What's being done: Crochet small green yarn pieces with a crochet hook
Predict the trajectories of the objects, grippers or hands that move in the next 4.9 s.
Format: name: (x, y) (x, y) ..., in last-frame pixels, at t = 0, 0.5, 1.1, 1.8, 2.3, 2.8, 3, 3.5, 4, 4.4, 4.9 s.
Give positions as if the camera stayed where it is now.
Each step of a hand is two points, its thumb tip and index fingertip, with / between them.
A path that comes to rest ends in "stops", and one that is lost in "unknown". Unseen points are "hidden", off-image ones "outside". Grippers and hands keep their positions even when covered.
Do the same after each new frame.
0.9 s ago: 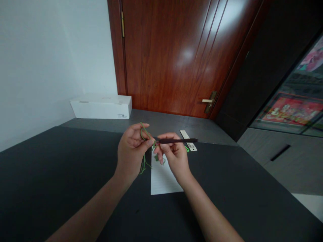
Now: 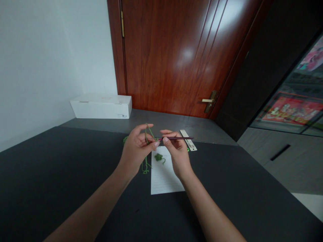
dark red crochet hook: (174, 138) (172, 138) (169, 139) (169, 138) (172, 138) (174, 138) (171, 139) (170, 141) (172, 138) (178, 136) (182, 146)
left hand: (161, 142)/(154, 127) (160, 142)/(154, 128) (161, 143)/(156, 128) (162, 149)/(160, 128) (162, 144)/(158, 129) (163, 146)/(157, 129) (163, 146)/(152, 123) (162, 148)/(150, 120) (163, 147)/(155, 123) (161, 148)/(158, 126) (159, 144)/(158, 129)
right hand: (164, 139)/(166, 139) (168, 137)/(168, 137) (169, 138)/(169, 138) (169, 137)/(169, 138) (169, 138)/(170, 138) (165, 139)/(165, 139) (166, 138)/(164, 139) (160, 143)/(162, 141) (168, 139)/(168, 138) (174, 137)/(172, 138) (169, 145)/(170, 144)

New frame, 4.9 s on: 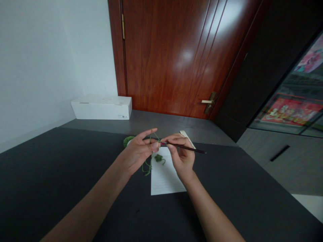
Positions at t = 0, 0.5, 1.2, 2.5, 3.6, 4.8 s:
dark red crochet hook: (182, 147) (176, 154) (172, 139) (178, 153) (181, 139) (184, 148)
left hand: (160, 145)/(158, 130) (164, 145)/(148, 119) (161, 150)/(154, 122) (163, 150)/(159, 128) (161, 151)/(163, 131) (157, 146)/(157, 129)
right hand: (169, 146)/(170, 145) (164, 150)/(163, 149) (169, 136)/(168, 143) (166, 147)/(167, 149) (182, 137)/(179, 141) (169, 147)/(170, 147)

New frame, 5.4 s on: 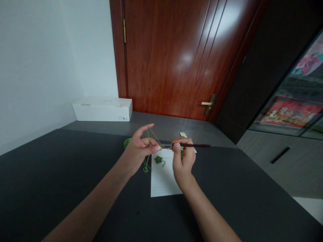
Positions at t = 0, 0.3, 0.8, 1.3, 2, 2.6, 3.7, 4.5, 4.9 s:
dark red crochet hook: (186, 145) (173, 141) (178, 145) (182, 149) (175, 143) (183, 142) (180, 140) (178, 148) (182, 150)
left hand: (162, 148)/(153, 125) (161, 153)/(157, 127) (162, 148)/(154, 123) (162, 153)/(166, 134) (164, 152)/(160, 130) (157, 149)/(160, 133) (162, 151)/(159, 131) (161, 148)/(156, 127) (161, 154)/(166, 137)
right hand: (177, 143)/(174, 145) (170, 136)/(170, 146) (168, 141)/(172, 145) (171, 146)/(172, 148) (164, 143)/(168, 144) (174, 142)/(174, 142) (176, 137)/(174, 144) (165, 145)/(169, 148) (171, 146)/(172, 148)

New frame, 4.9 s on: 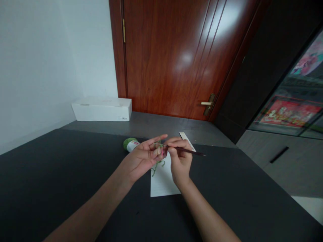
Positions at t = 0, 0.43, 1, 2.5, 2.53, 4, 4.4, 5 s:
dark red crochet hook: (182, 150) (174, 141) (178, 138) (173, 144) (173, 144) (177, 139) (178, 154) (183, 143)
left hand: (161, 154)/(166, 137) (160, 153)/(163, 136) (157, 148)/(160, 135) (160, 150)/(160, 135) (160, 150)/(160, 135) (161, 151)/(162, 138) (157, 150)/(160, 138) (161, 148)/(162, 136)
right hand: (170, 146)/(171, 148) (173, 137)/(171, 144) (171, 140)/(173, 141) (166, 139)/(168, 146) (166, 140)/(169, 146) (171, 139)/(171, 140) (163, 151)/(164, 152) (175, 141)/(173, 144)

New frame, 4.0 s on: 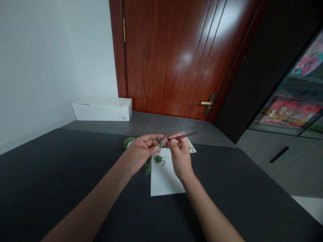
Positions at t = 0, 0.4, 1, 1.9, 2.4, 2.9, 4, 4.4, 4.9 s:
dark red crochet hook: (178, 138) (178, 153) (184, 142) (167, 169) (182, 145) (171, 141) (174, 140) stops
left hand: (161, 150)/(163, 137) (157, 149)/(161, 137) (161, 147)/(162, 135) (164, 149)/(163, 136) (161, 153)/(164, 139) (160, 151)/(162, 137) (160, 144)/(159, 131) (159, 143)/(159, 131) (161, 145)/(159, 131)
right hand: (171, 138)/(171, 139) (164, 150)/(164, 151) (175, 140)/(173, 143) (160, 152)/(159, 155) (173, 143)/(174, 144) (166, 139)/(167, 144) (170, 138)/(170, 139) stops

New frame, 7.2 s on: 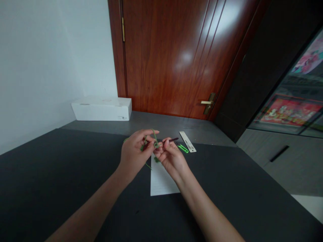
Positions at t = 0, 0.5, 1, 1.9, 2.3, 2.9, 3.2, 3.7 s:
dark red crochet hook: (168, 141) (162, 144) (159, 145) (170, 140) stops
green yarn piece with pink stitch marker: (156, 145) (152, 150) (150, 150) (169, 146) (167, 145) (164, 146) (163, 144) (162, 142)
left hand: (153, 142)/(157, 134) (146, 139)/(152, 133) (145, 140)/(153, 134) (138, 132)/(139, 135) (154, 150)/(153, 125) (112, 117)/(127, 113) (154, 138)/(153, 146) (157, 140)/(156, 123)
right hand: (165, 140)/(165, 143) (159, 145)/(161, 147) (156, 147)/(159, 149) (169, 136)/(171, 138) (168, 135)/(172, 138) (167, 135)/(170, 139) (168, 136)/(169, 139) (169, 138)/(169, 141)

